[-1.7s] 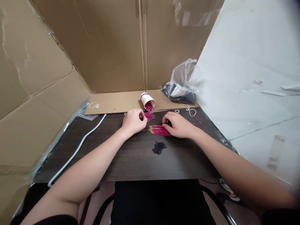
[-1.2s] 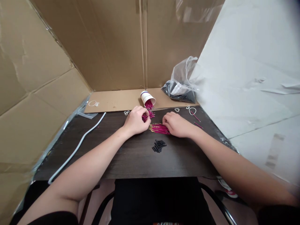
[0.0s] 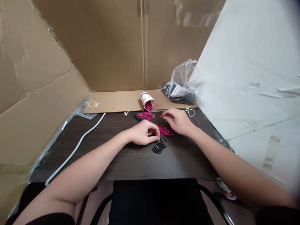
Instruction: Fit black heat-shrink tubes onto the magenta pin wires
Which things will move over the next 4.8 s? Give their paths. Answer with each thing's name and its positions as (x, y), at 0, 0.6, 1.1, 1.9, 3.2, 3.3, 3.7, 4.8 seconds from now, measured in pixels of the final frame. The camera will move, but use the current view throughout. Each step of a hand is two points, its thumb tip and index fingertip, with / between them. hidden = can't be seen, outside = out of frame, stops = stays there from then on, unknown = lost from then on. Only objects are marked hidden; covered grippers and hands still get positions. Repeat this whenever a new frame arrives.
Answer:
magenta pin wire: (164, 116) (161, 118) (160, 120) (158, 121) (146, 116) (146, 116) hidden hidden
black heat-shrink tube: (159, 139) (155, 120) (157, 121) (156, 121) (140, 118) (140, 118) hidden hidden
left hand: (160, 140)/(159, 140) (155, 121)/(154, 121) (156, 122)/(155, 122) (157, 123)/(156, 122) (143, 118)/(141, 118) (142, 119)/(141, 119) (152, 124)/(154, 123) (153, 118)/(153, 118)
right hand: (164, 117)/(163, 118) (163, 118)/(163, 120) (163, 120)/(162, 122) (162, 121)/(161, 123) (164, 124)/(166, 125) (164, 124)/(166, 126) (166, 122)/(166, 124) (165, 117)/(165, 121)

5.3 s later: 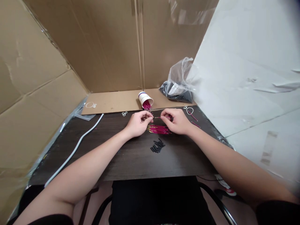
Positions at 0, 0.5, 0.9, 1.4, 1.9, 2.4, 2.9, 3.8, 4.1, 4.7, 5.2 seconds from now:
magenta pin wire: (160, 117) (158, 119) (156, 120) (146, 115) (146, 115) hidden hidden hidden hidden hidden hidden
magenta pin wire: hidden hidden hidden hidden hidden hidden (159, 122) (159, 113) (158, 113) (158, 116) (158, 116)
black heat-shrink tube: (153, 117) (154, 119) (155, 120) (139, 117) hidden hidden hidden hidden hidden hidden hidden
left hand: (152, 118)/(152, 119) (154, 120)/(154, 121) (156, 122)/(156, 122) (142, 117)/(141, 118) (143, 117)/(142, 118) (155, 137)/(158, 137) (160, 140)/(162, 141) (150, 115)/(151, 114) (149, 115)/(151, 114) (151, 117)/(154, 117) (152, 118)/(154, 118)
right hand: (162, 118)/(163, 121) (161, 120)/(161, 122) (158, 121)/(158, 123) (162, 124)/(163, 124) (162, 125)/(163, 127) (163, 123)/(164, 126) (161, 124)/(161, 126) (165, 113)/(164, 115) (165, 114)/(164, 116) (164, 116)/(163, 118) (164, 115)/(162, 118)

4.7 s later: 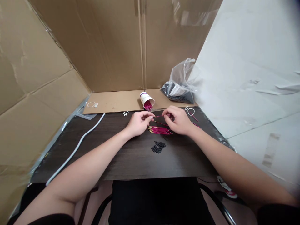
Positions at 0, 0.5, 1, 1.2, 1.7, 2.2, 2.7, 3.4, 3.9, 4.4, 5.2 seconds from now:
magenta pin wire: (159, 116) (159, 116) (159, 116) (159, 117) (159, 117) (158, 116) (158, 116) (147, 114) (148, 115) hidden hidden
magenta pin wire: (162, 124) (162, 124) (162, 124) (162, 124) (162, 124) (162, 124) (162, 124) (162, 124) (162, 123) (162, 115) (162, 115)
black heat-shrink tube: (154, 117) (154, 118) (154, 118) (154, 118) (154, 118) (154, 118) (154, 118) (141, 116) hidden hidden hidden
left hand: (152, 117)/(155, 117) (154, 118)/(155, 118) (153, 118)/(155, 118) (153, 118)/(155, 118) (153, 118)/(155, 118) (153, 118)/(156, 118) (154, 118)/(156, 118) (146, 114)/(146, 116) (147, 117)/(147, 117) (163, 138)/(168, 139) (153, 118)/(153, 118)
right hand: (165, 116)/(164, 118) (165, 116)/(163, 118) (165, 115)/(163, 118) (165, 116)/(163, 118) (164, 116)/(163, 118) (164, 116)/(162, 118) (164, 115)/(161, 117) (164, 119)/(164, 114) (163, 122)/(164, 124) (163, 116)/(161, 117) (164, 115)/(164, 118)

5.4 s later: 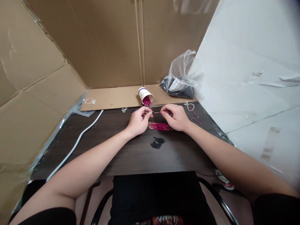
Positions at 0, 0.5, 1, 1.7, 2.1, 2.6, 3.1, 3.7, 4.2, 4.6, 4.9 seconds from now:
magenta pin wire: (161, 112) (160, 113) (160, 115) (158, 116) (158, 116) (157, 116) (146, 111) hidden hidden hidden hidden
black heat-shrink tube: (152, 112) (153, 114) (154, 115) (155, 116) (155, 116) (155, 116) (139, 112) hidden hidden hidden hidden
left hand: (151, 113)/(152, 113) (152, 114)/(153, 115) (153, 116)/(155, 117) (154, 117)/(155, 117) (155, 117)/(156, 117) (157, 119)/(158, 115) (142, 111)/(142, 112) (158, 122)/(158, 124) (163, 134)/(164, 135) (149, 112)/(150, 113) (151, 113)/(152, 114)
right hand: (162, 112)/(162, 115) (162, 113)/(163, 116) (163, 114)/(164, 117) (161, 114)/(162, 119) (160, 115)/(161, 119) (159, 116)/(160, 120) (164, 117)/(165, 114) (161, 121)/(162, 124) (161, 115)/(160, 115) (162, 111)/(161, 113) (161, 113)/(160, 115)

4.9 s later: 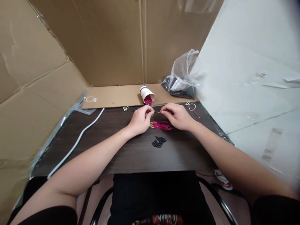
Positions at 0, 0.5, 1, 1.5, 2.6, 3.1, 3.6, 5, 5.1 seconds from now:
magenta pin wire: (161, 112) (159, 114) (158, 116) (158, 117) (146, 111) hidden hidden hidden hidden
black heat-shrink tube: (154, 112) (155, 114) (156, 116) (156, 117) (139, 113) hidden hidden hidden hidden
left hand: (152, 113)/(153, 114) (153, 114)/(154, 115) (155, 116)/(156, 118) (156, 118)/(157, 117) (140, 113)/(139, 113) (157, 136)/(159, 137) (157, 136)/(156, 138) (155, 114)/(156, 113) (155, 114)/(156, 113)
right hand: (162, 112)/(162, 114) (162, 113)/(162, 116) (161, 115)/(161, 118) (161, 115)/(161, 118) (161, 122)/(163, 124) (162, 121)/(164, 123) (163, 118)/(164, 120) (164, 113)/(164, 115) (164, 113)/(164, 115)

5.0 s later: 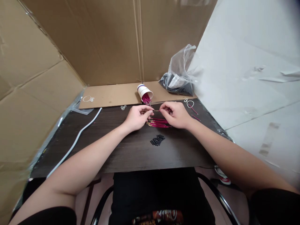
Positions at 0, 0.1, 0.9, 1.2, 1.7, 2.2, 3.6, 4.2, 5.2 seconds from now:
magenta pin wire: (159, 111) (159, 111) (158, 113) (158, 113) (157, 113) (145, 106) hidden hidden hidden
black heat-shrink tube: (153, 111) (153, 111) (155, 113) (155, 113) (155, 114) (137, 107) hidden hidden hidden
black heat-shrink tube: hidden hidden hidden hidden hidden hidden hidden (159, 129) (153, 113)
left hand: (153, 112)/(154, 111) (153, 112)/(154, 111) (155, 115)/(157, 114) (155, 115)/(157, 114) (155, 116)/(157, 115) (140, 108)/(140, 108) (160, 136)/(161, 138) (158, 132)/(157, 131) (152, 115)/(154, 114)
right hand: (161, 111)/(162, 113) (162, 111)/(162, 113) (161, 113)/(161, 115) (160, 113)/(160, 116) (159, 113)/(159, 116) (161, 113)/(161, 103) (161, 118)/(162, 120) (163, 120)/(162, 120) (164, 119)/(165, 121)

